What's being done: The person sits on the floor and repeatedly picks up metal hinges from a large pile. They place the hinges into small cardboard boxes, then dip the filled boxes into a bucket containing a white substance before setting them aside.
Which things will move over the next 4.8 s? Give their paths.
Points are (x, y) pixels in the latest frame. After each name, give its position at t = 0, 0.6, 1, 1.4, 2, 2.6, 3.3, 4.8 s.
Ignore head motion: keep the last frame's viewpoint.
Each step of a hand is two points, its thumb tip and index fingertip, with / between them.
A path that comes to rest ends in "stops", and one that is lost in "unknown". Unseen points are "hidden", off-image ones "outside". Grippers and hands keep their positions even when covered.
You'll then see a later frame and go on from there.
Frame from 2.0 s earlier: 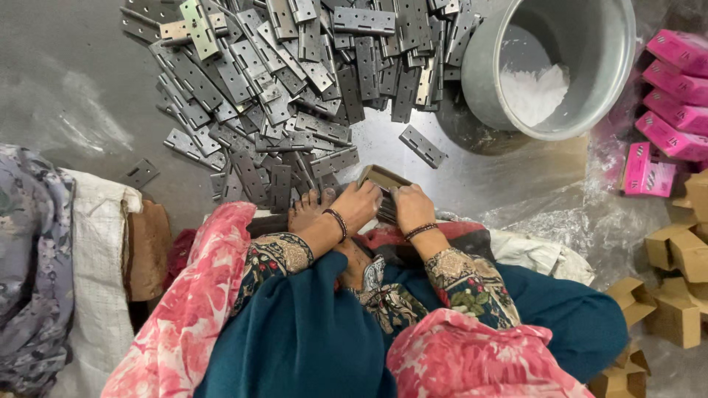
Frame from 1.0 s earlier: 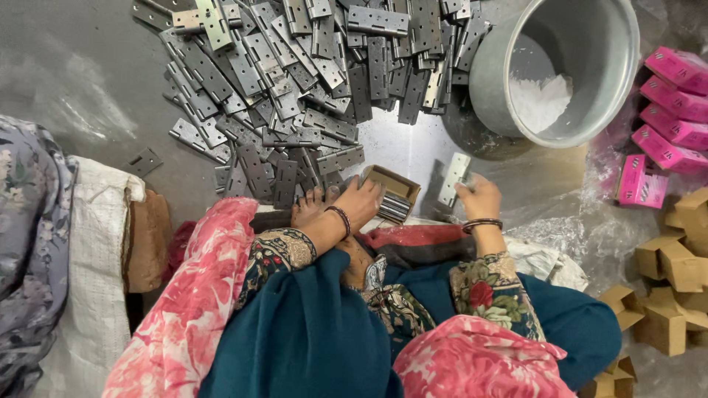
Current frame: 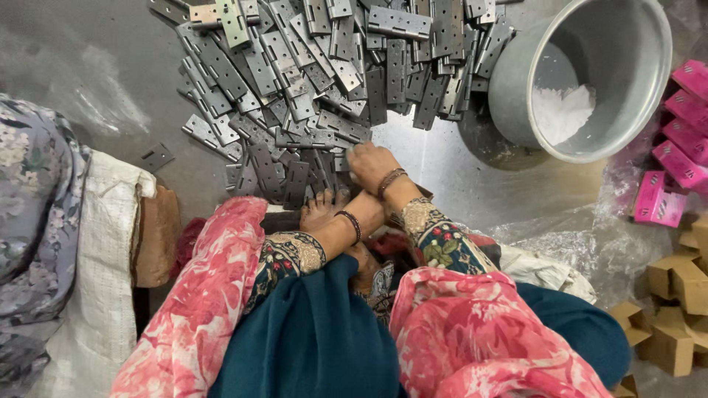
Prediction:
steel hinge: (347, 161) (397, 180) (403, 185) hidden hidden hidden hidden hidden
steel hinge: hidden hidden hidden (459, 96) (440, 175) (450, 174) (398, 180) hidden
left hand: (383, 210)/(395, 192) (386, 207)/(393, 195) (387, 207)/(402, 183) (392, 203)/(409, 182) (390, 202)/(404, 183) (385, 205)/(401, 182) (382, 210)/(383, 199) (386, 204)/(396, 181)
right hand: (358, 170)/(354, 151) (414, 194)/(411, 181) (415, 208)/(412, 196) (450, 112)/(469, 81) (448, 196)/(446, 165) (448, 198)/(458, 183) (411, 198)/(407, 180) (447, 190)/(453, 179)

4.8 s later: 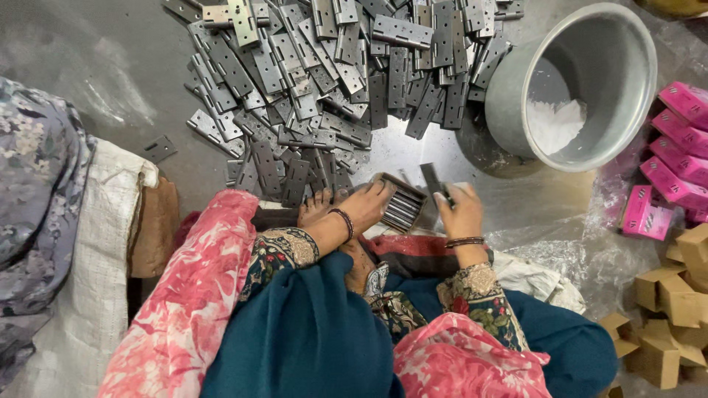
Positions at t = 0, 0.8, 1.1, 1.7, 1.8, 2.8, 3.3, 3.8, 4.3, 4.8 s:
steel hinge: (434, 184) (401, 185) hidden hidden hidden hidden hidden hidden hidden hidden
steel hinge: hidden hidden (457, 108) (443, 181) (436, 191) (407, 191) hidden hidden hidden hidden
left hand: (379, 209)/(390, 187) (379, 207)/(392, 184) (379, 212)/(391, 190) (377, 210)/(385, 192) (376, 210)/(386, 191) (381, 188)/(379, 173) (371, 174)/(367, 157) (336, 183)/(343, 160) stops
right hand: (439, 196)/(445, 186) (413, 193)/(412, 184) (450, 121)/(461, 108) (447, 195)/(456, 188) (445, 209)/(453, 200) (419, 207)/(433, 200) (446, 179)/(462, 165) (519, 133)/(515, 132) (519, 134)/(515, 129) (479, 170)/(475, 169)

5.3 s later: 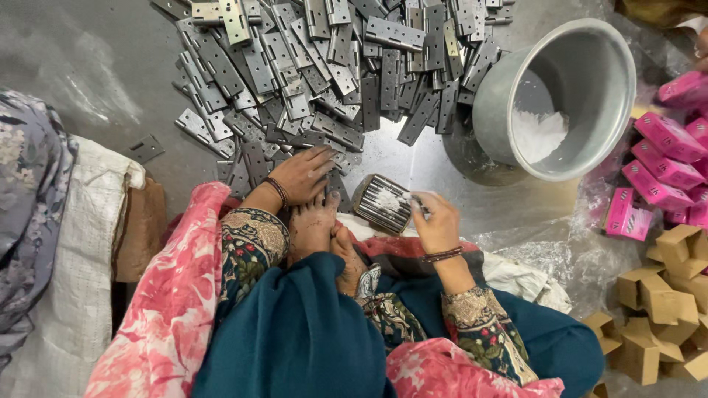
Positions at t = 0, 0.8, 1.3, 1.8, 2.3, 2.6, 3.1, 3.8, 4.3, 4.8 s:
small brown cardboard box: (384, 205) (466, 204) (608, 184) stops
small brown cardboard box: hidden hidden (587, 368) (587, 329) (417, 182) (386, 180) (389, 193) (382, 195) stops
steel hinge: (417, 119) hidden hidden hidden hidden (430, 106) (429, 173) (372, 213) hidden hidden
steel hinge: hidden hidden hidden hidden hidden hidden hidden hidden (448, 109) (440, 167)
left hand: (325, 180)/(330, 160) (323, 183)/(332, 163) (342, 166)/(353, 146) unknown
right hand: (414, 204)/(412, 194) (457, 222)/(449, 195) (573, 290)/(577, 281) (565, 302)/(568, 306) (397, 210)/(397, 197) (426, 138)/(421, 119) (424, 188)/(441, 175) (378, 215)/(380, 215) (439, 123)/(454, 109) (438, 175)/(442, 167)

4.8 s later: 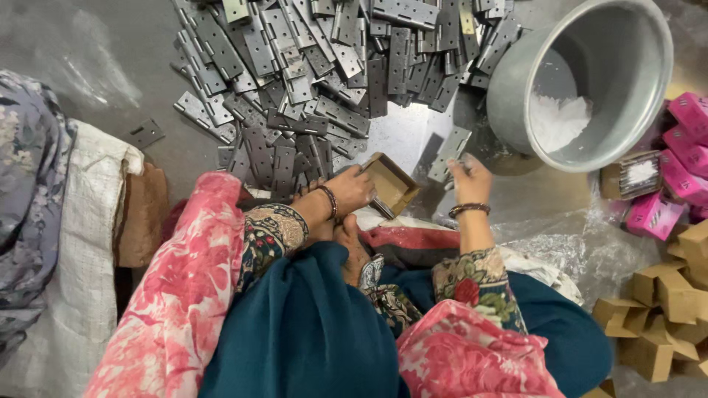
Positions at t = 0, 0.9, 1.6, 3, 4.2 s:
steel hinge: hidden hidden (414, 131) (380, 185) hidden
steel hinge: hidden hidden hidden (424, 165) (444, 169)
steel hinge: hidden hidden (444, 101) (452, 140) (452, 140)
left hand: (363, 199)/(365, 195) (363, 202)/(371, 191) (359, 200)/(372, 189) (363, 197)/(370, 191) (366, 197)/(379, 185)
right hand: (448, 162)/(452, 154) (399, 68)/(405, 19) (416, 153)/(411, 112) (382, 200)/(389, 183) (437, 185)/(443, 181)

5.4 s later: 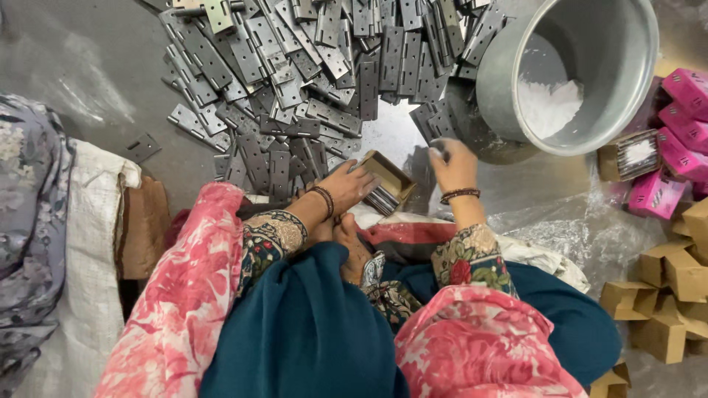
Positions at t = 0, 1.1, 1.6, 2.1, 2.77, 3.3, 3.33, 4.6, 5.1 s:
steel hinge: (442, 133) (388, 191) hidden hidden hidden hidden hidden hidden hidden
steel hinge: (426, 124) (426, 124) (437, 165) (379, 171) hidden hidden hidden hidden hidden
steel hinge: hidden (442, 125) (442, 125) (442, 125) (447, 159) (382, 169) (381, 168) hidden hidden
steel hinge: hidden hidden hidden hidden hidden hidden hidden (370, 113) (414, 166)
right hand: (425, 158)/(431, 149) (407, 170)/(408, 162) (432, 181)/(452, 163) (392, 186)/(395, 182) (436, 173)/(457, 159) (395, 186)/(394, 184) (392, 186)/(392, 184) (367, 115)/(378, 116) (420, 180)/(433, 162)

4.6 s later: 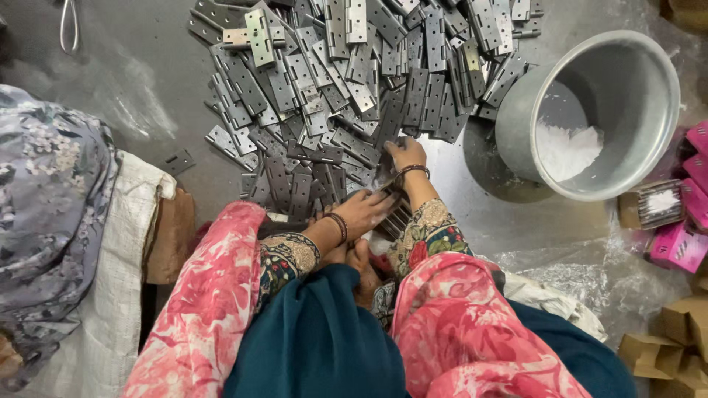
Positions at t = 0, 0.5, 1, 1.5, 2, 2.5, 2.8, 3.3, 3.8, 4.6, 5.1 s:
steel hinge: (391, 144) (430, 198) (448, 195) (402, 198) hidden hidden hidden hidden hidden hidden hidden
steel hinge: hidden (433, 104) (433, 104) (433, 104) (433, 104) (429, 103) (433, 173) (475, 209) (409, 198) hidden hidden
steel hinge: hidden hidden hidden hidden hidden hidden hidden hidden hidden (445, 126) (450, 164)
right hand: (388, 146)/(398, 147) (435, 212)/(449, 195) (452, 208)/(460, 204) (417, 215)/(417, 210) (420, 190)/(423, 186) (415, 133)/(425, 98) (441, 197)/(436, 171) (474, 214)/(484, 202) (425, 218)/(427, 202) (436, 142)/(448, 130) (447, 188)/(465, 164)

